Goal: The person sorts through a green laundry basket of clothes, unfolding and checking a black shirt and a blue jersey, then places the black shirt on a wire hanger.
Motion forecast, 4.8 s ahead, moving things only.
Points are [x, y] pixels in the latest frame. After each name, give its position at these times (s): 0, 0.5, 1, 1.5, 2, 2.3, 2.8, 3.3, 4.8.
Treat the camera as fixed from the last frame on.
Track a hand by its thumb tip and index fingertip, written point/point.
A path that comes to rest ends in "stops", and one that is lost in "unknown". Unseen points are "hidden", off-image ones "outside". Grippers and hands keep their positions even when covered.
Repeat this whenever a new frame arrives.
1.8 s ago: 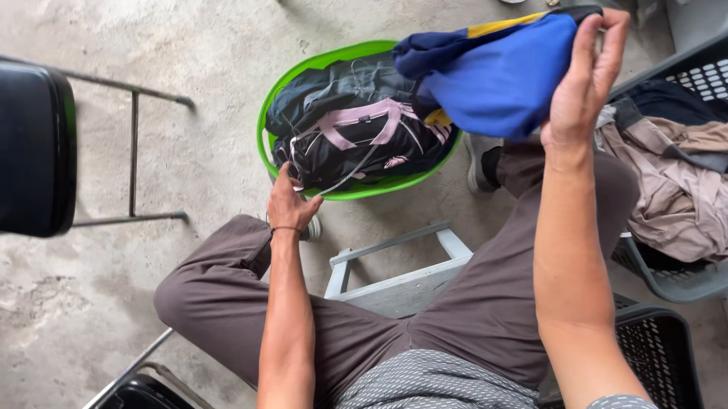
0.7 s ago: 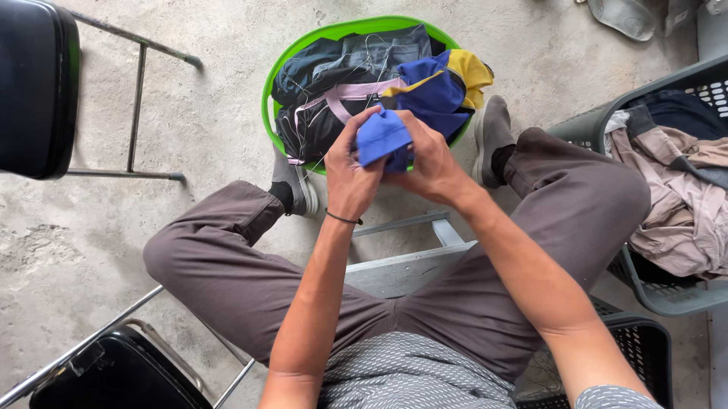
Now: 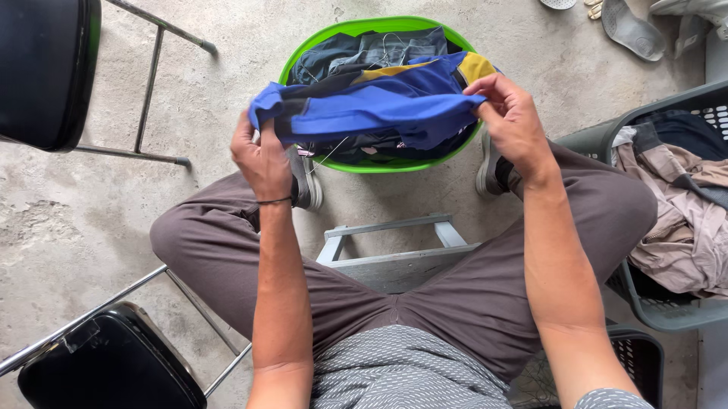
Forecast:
blue and yellow jersey: [381, 105] [400, 114] [425, 110] [415, 129] [476, 165] [470, 130] [467, 141] [439, 161] [495, 181]
left hand: [265, 107]/[269, 97] [261, 130]/[264, 155] [399, 141]/[398, 113] [463, 181]/[459, 175] [427, 275]/[421, 270] [427, 202]/[391, 140] [463, 231]/[443, 236] [387, 188]/[392, 162] [550, 347]/[604, 328]
right hand: [477, 101]/[471, 100] [486, 85]/[472, 95] [444, 115]/[448, 120] [397, 163]/[377, 164] [435, 136]/[417, 132] [438, 120]/[420, 116] [456, 85]/[436, 80] [397, 116]/[383, 124] [418, 82]/[405, 74]

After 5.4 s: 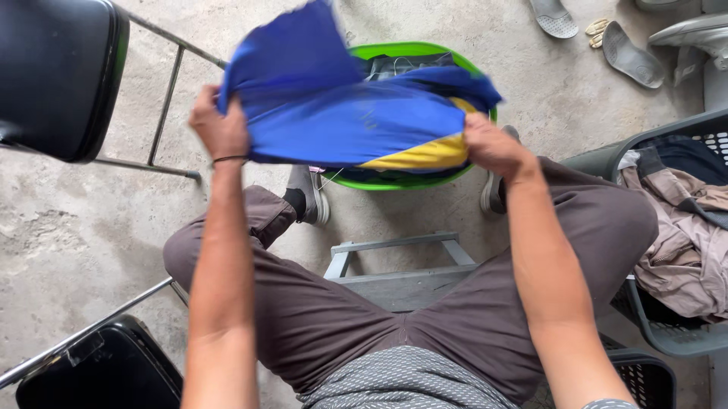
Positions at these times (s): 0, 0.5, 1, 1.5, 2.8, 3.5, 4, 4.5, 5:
blue and yellow jersey: [347, 114] [373, 121] [368, 124] [378, 116] [387, 121] [320, 120] [383, 138] [398, 127] [405, 73]
left hand: [233, 93]/[234, 94] [233, 121]/[232, 111] [438, 159]/[438, 114] [379, 116]/[388, 108] [325, 113]/[330, 131] [88, 110]/[111, 120] [381, 184]/[388, 143] [334, 115]/[316, 116] [202, 1]/[209, 3]
right hand: [453, 117]/[437, 127] [530, 66]/[535, 59] [451, 89]/[455, 81] [408, 144]/[409, 124] [428, 141]/[432, 131] [450, 106]/[448, 114] [424, 188]/[402, 172] [468, 111]/[471, 116] [604, 16]/[596, 14]

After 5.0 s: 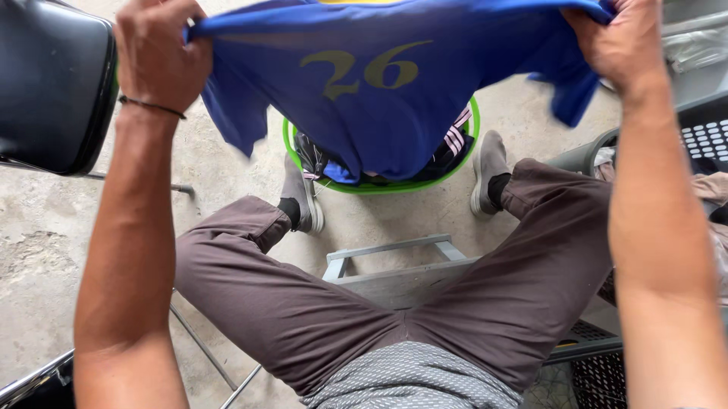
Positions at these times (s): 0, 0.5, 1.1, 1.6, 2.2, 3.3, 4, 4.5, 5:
blue and yellow jersey: [387, 80] [414, 41] [410, 123] [381, 117] [403, 120] [416, 112] [390, 103] stops
wire hanger: hidden hidden hidden hidden [401, 189] [478, 116] [481, 89] [464, 72] [486, 73]
left hand: [192, 22]/[199, 25] [181, 51]/[196, 53] [281, 170]/[275, 167] [313, 175]/[297, 176] [403, 223]/[410, 231] [407, 147]/[391, 109] [351, 124]/[337, 108] [363, 92]/[355, 78] [354, 75]/[350, 81]
right hand: [568, 17]/[560, 16] [621, 19]/[617, 8] [550, 120]/[549, 110] [457, 149]/[464, 125] [392, 167]/[381, 174] [468, 141]/[477, 128] [465, 130]/[482, 124] [454, 145]/[479, 123] [491, 88]/[476, 104]

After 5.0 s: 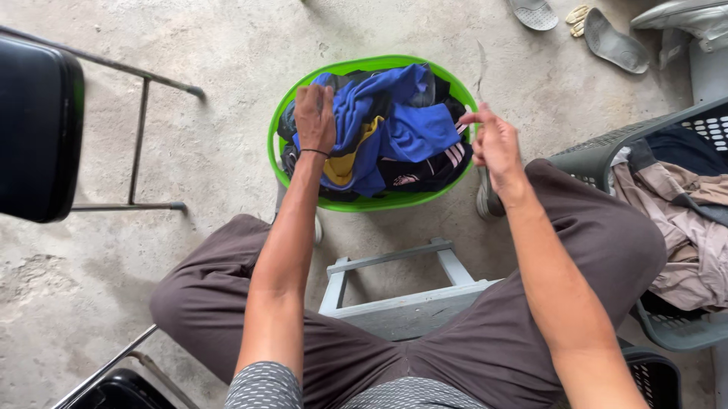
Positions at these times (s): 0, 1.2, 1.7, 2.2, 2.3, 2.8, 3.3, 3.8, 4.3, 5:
blue and yellow jersey: [375, 127] [281, 137] [298, 186] [309, 188] [313, 178] [287, 133] [323, 191] [351, 183] [359, 162] [325, 158]
wire hanger: [475, 97] hidden [417, 169] [417, 169] [417, 169] hidden hidden hidden hidden [435, 164]
left hand: [331, 93]/[328, 99] [282, 135]/[268, 131] [331, 214]/[331, 196] [247, 188]/[234, 187] [203, 161]/[199, 175] outside [308, 155]/[303, 142] [369, 227]/[362, 222] [267, 180]/[253, 188] [287, 224]/[247, 159]
right hand: [484, 107]/[468, 121] [425, 158]/[436, 148] [345, 198]/[332, 179] [408, 117]/[400, 111] [433, 98]/[425, 89] [542, 27]/[573, 23] [337, 189]/[335, 124] [412, 178]/[398, 167] [489, 159]/[475, 147] [465, 183]/[478, 154]

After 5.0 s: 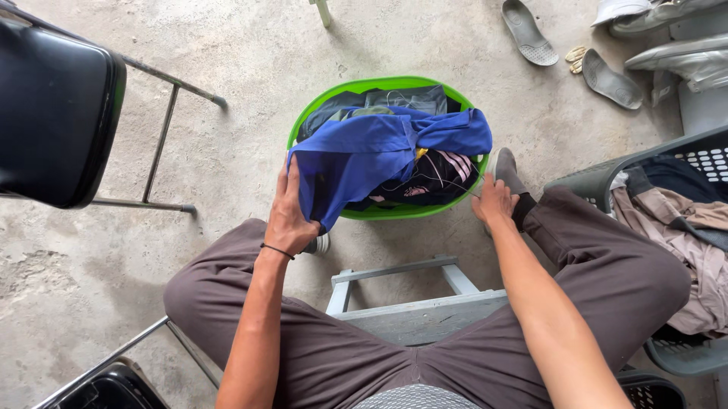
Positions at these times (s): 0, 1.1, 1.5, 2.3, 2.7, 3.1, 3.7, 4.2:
blue and yellow jersey: [370, 150] [392, 150] [390, 155] [390, 156] [369, 156] [357, 178] [343, 164] [341, 164]
wire hanger: [446, 180] [440, 127] [448, 155] [448, 195] [393, 166] [377, 195] [382, 183] [386, 172]
left hand: [317, 217]/[289, 151] [388, 175]/[396, 168] [383, 179]/[387, 177] [373, 200]/[394, 165] [310, 196]/[320, 103] [319, 229]/[336, 129] [289, 180]/[264, 76] [291, 192]/[273, 76]
right hand: [474, 199]/[488, 172] [420, 223]/[405, 233] [502, 186]/[485, 145] [431, 216]/[444, 160] [427, 226]/[416, 184] [418, 203]/[397, 181] [444, 219]/[427, 199] [426, 191]/[413, 177]

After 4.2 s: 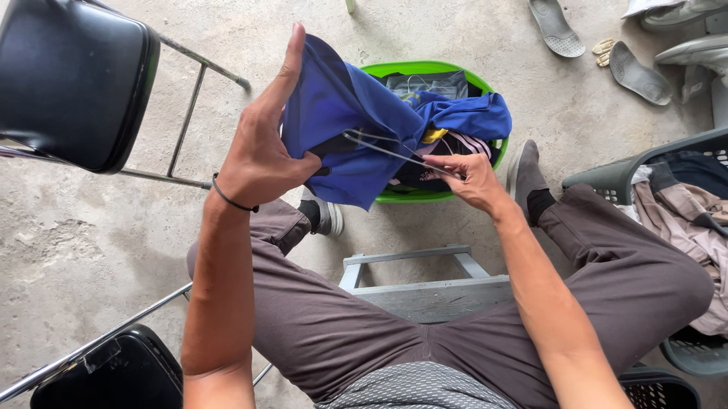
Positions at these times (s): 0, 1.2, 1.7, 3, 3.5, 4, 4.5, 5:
blue and yellow jersey: [358, 125] [432, 150] [435, 145] [400, 139] [433, 154] [413, 161] [413, 132] [400, 149]
left hand: [308, 152]/[298, 28] [484, 360]/[531, 327] [372, 95]/[365, 75] [534, 170]/[527, 167] [389, 105]/[383, 89] [406, 52]/[391, 66] [391, 4]/[375, 21] [422, 12]/[425, 19]
right hand: [437, 171]/[425, 156] [422, 170]/[423, 133] [439, 164]/[444, 122] [413, 187]/[411, 142] [428, 182]/[428, 137] [426, 187]/[428, 144] [411, 193]/[414, 152] [408, 197]/[405, 163]

